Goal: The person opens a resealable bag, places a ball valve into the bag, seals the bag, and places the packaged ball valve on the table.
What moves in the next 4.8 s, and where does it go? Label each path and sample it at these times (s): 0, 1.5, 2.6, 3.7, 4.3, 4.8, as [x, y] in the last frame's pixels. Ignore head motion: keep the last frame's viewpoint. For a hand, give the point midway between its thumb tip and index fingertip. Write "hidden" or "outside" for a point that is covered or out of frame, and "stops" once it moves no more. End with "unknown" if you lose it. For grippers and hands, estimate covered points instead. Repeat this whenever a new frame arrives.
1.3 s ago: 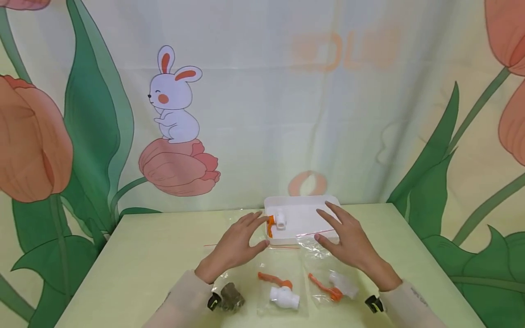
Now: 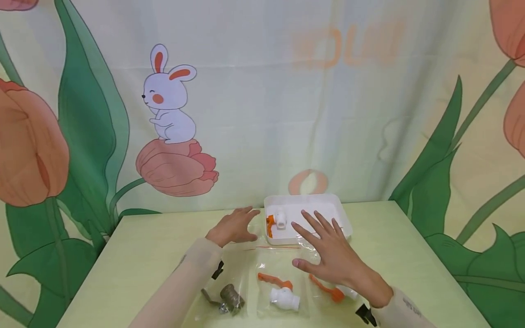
clear resealable bag with red zip line: [249, 225] [245, 220] [247, 218] [246, 199] [258, 199] [265, 201]
left hand: [253, 218] [249, 231] [242, 207] [239, 194] [246, 196] [253, 203]
right hand: [284, 234] [286, 246] unknown

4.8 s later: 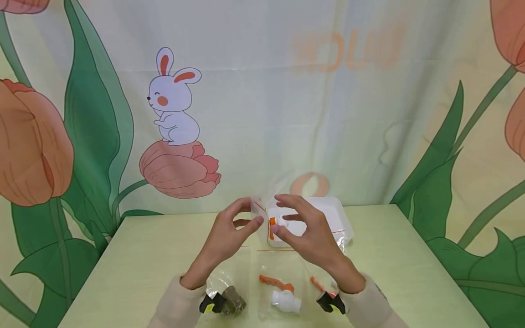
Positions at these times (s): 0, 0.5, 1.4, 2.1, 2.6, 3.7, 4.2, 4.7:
clear resealable bag with red zip line: [269, 202] [270, 208] [269, 214] [269, 212] [267, 218] [266, 220] [266, 221] [260, 223]
left hand: [256, 205] [260, 210] [262, 213] [265, 217] [257, 217] [243, 216] [244, 218] [239, 218]
right hand: [267, 208] [264, 217] [268, 216] [269, 216] [269, 218] [284, 215] [286, 215] [277, 217]

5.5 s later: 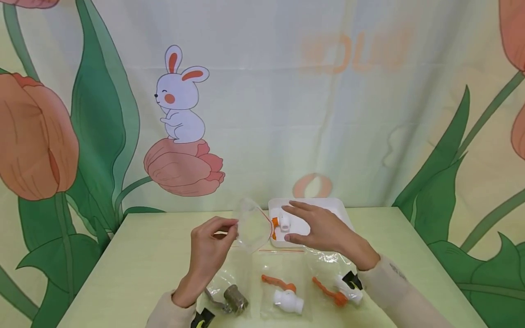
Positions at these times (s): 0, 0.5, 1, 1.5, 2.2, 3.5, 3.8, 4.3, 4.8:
clear resealable bag with red zip line: [252, 226] [248, 228] [246, 230] [247, 232] [246, 234] stops
right hand: [277, 216] [272, 218] [266, 219] [263, 221] [264, 228] [262, 227] [262, 227] [262, 223] [272, 216]

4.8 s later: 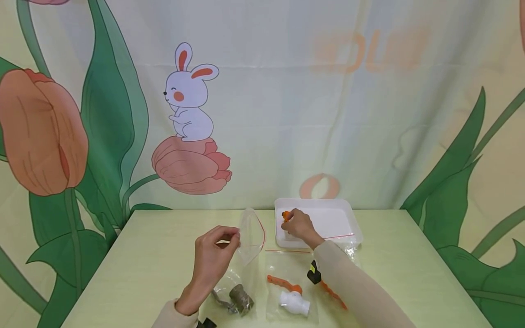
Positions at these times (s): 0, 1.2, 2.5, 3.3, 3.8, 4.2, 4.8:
clear resealable bag with red zip line: [251, 237] [252, 237] [253, 231] [260, 224] [265, 221] [267, 222] [273, 220]
white ball valve with orange handle: [289, 219] [298, 213] [308, 184] [300, 188] [290, 198] [282, 210] [285, 214]
left hand: [237, 226] [239, 225] [242, 218] [249, 209] [254, 206] [257, 206] [261, 209]
right hand: [277, 216] [291, 203] [306, 189] [308, 201] [300, 216] [292, 223] [291, 224]

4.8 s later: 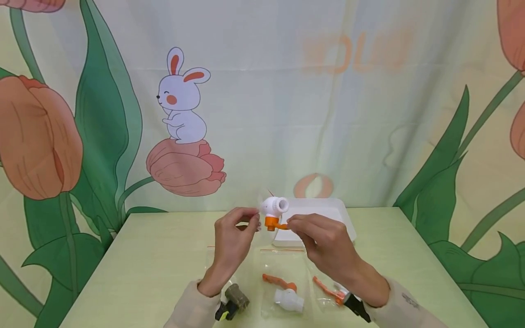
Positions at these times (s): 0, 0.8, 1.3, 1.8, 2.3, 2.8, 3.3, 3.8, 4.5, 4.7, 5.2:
clear resealable bag with red zip line: [266, 220] [274, 223] [276, 226] [278, 237] [277, 247] [274, 247] [269, 241] [267, 239] [265, 239] [264, 239] [268, 244]
white ball valve with orange handle: [274, 212] [274, 216] [276, 220] [281, 233] [276, 258] [273, 260] [265, 253] [262, 256] [259, 255] [260, 254] [265, 257]
left hand: [254, 208] [265, 217] [268, 218] [264, 217] [262, 216] [260, 214] [252, 210] stops
right hand: [281, 222] [274, 220] [271, 220] [277, 224] [276, 225] [273, 219] [277, 209] [279, 224] [269, 227] [268, 225] [272, 219]

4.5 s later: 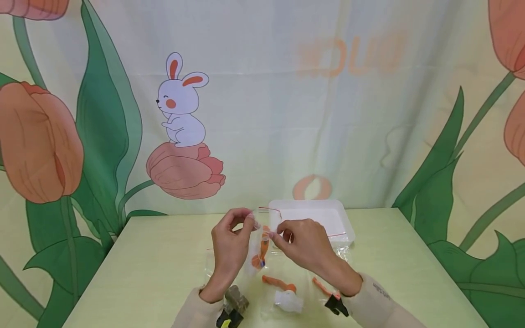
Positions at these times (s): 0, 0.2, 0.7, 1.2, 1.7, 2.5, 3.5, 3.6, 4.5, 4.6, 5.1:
clear resealable bag with red zip line: [263, 241] [263, 240] [266, 245] [272, 245] [276, 245] [277, 246] [275, 251] stops
white ball valve with orange handle: [258, 256] [259, 255] [264, 258] [273, 257] [281, 258] [281, 260] [275, 267] [275, 266] [278, 266] stops
left hand: [249, 209] [249, 209] [251, 212] [251, 215] [252, 212] [273, 214] [273, 219] [273, 220] [268, 224] stops
right hand: [267, 228] [266, 226] [270, 221] [275, 216] [279, 213] [280, 214] [277, 218] stops

